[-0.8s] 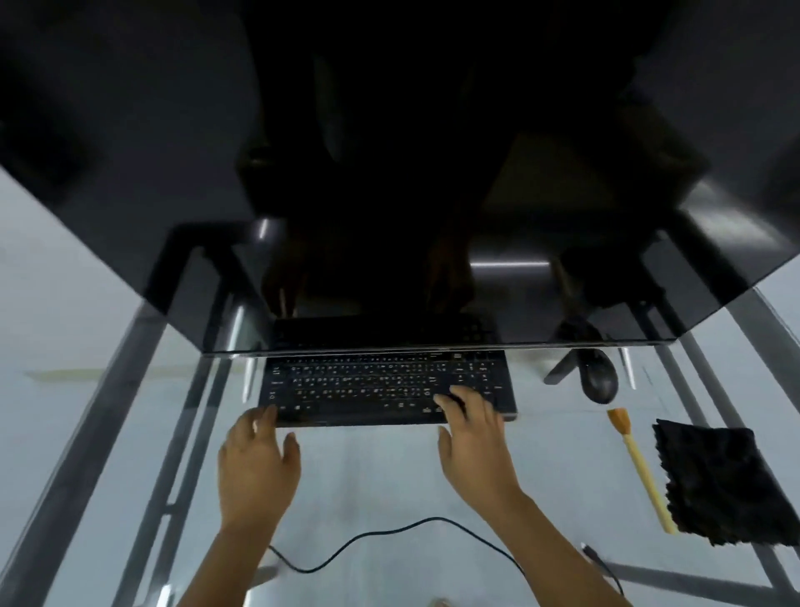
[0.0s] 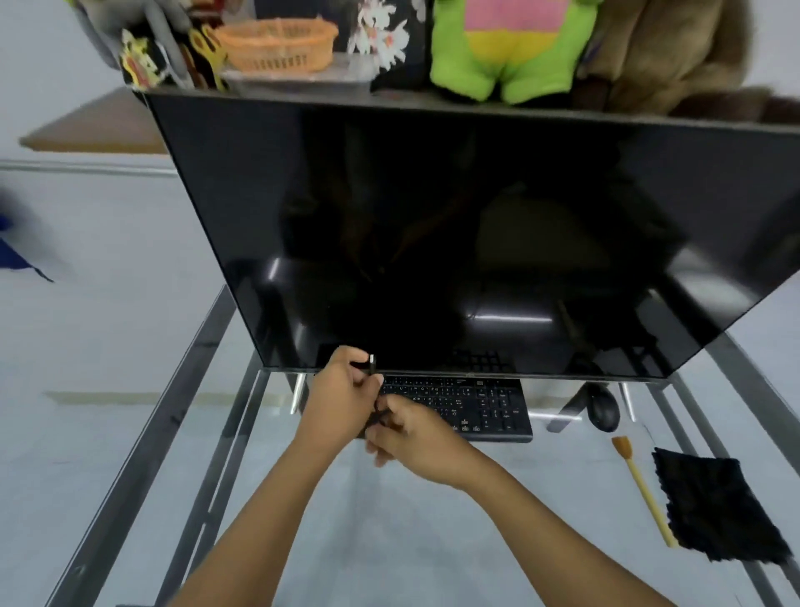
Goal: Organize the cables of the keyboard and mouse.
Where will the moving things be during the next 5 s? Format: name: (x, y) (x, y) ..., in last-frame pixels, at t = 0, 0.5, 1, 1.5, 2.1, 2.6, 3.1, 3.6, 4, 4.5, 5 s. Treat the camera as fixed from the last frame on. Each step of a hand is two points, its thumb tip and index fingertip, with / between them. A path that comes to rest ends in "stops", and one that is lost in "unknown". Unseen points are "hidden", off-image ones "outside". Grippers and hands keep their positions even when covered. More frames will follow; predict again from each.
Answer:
black cable: (372, 375) (557, 320) (684, 111) (676, 95) (545, 186) (635, 84) (570, 165) (628, 176) (589, 204) (565, 268) (574, 237)
left hand: (377, 373)/(370, 361) (520, 330)/(481, 385) outside (592, 133)/(586, 268) (521, 141)/(483, 229) outside/(682, 155) (493, 49)/(549, 170) (565, 56)/(565, 246) (560, 74)/(561, 248) (564, 225)/(556, 260) (561, 189)/(563, 216)
right hand: (368, 426)/(367, 421) (558, 314)/(549, 306) (540, 217)/(540, 245) (598, 139)/(568, 120) (519, 201)/(498, 215) (504, 229)/(491, 228) (547, 220)/(539, 212) (616, 131)/(565, 141) (554, 192)/(557, 198) (581, 195)/(576, 237) (582, 213)/(559, 229)

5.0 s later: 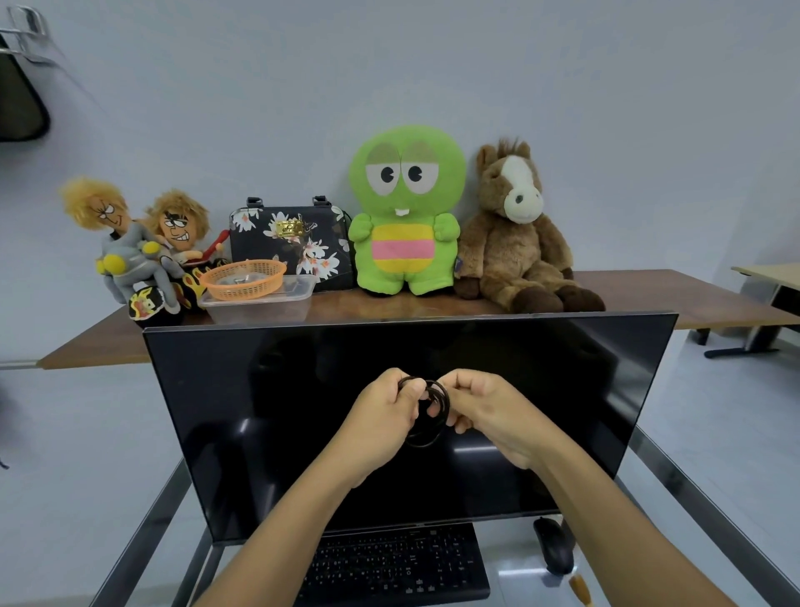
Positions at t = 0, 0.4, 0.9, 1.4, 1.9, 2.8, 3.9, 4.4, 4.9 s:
black cable: (426, 412) (427, 411) (492, 463) (516, 553) (504, 542) (501, 530) hidden hidden hidden
small brush with yellow handle: (581, 591) (581, 591) (581, 591) (581, 591) (581, 591) hidden (742, 465) (654, 260) (622, 297)
black cleaning cloth: hidden hidden outside outside outside outside (794, 493) (724, 253) (667, 299)
left hand: (418, 378)/(423, 395) (418, 382)/(427, 397) (484, 463)/(488, 439) (521, 567)/(503, 528) (516, 597)/(499, 559) (531, 601)/(520, 569) (729, 467)/(719, 480) (633, 247)/(617, 246) (597, 287)/(597, 300)
right hand: (436, 391)/(425, 403) (427, 410)/(425, 395) (515, 441)/(503, 447) (549, 558)/(537, 561) (523, 598)/(519, 558) (551, 576)/(543, 542) outside/(795, 474) (722, 230)/(710, 231) (688, 289)/(681, 282)

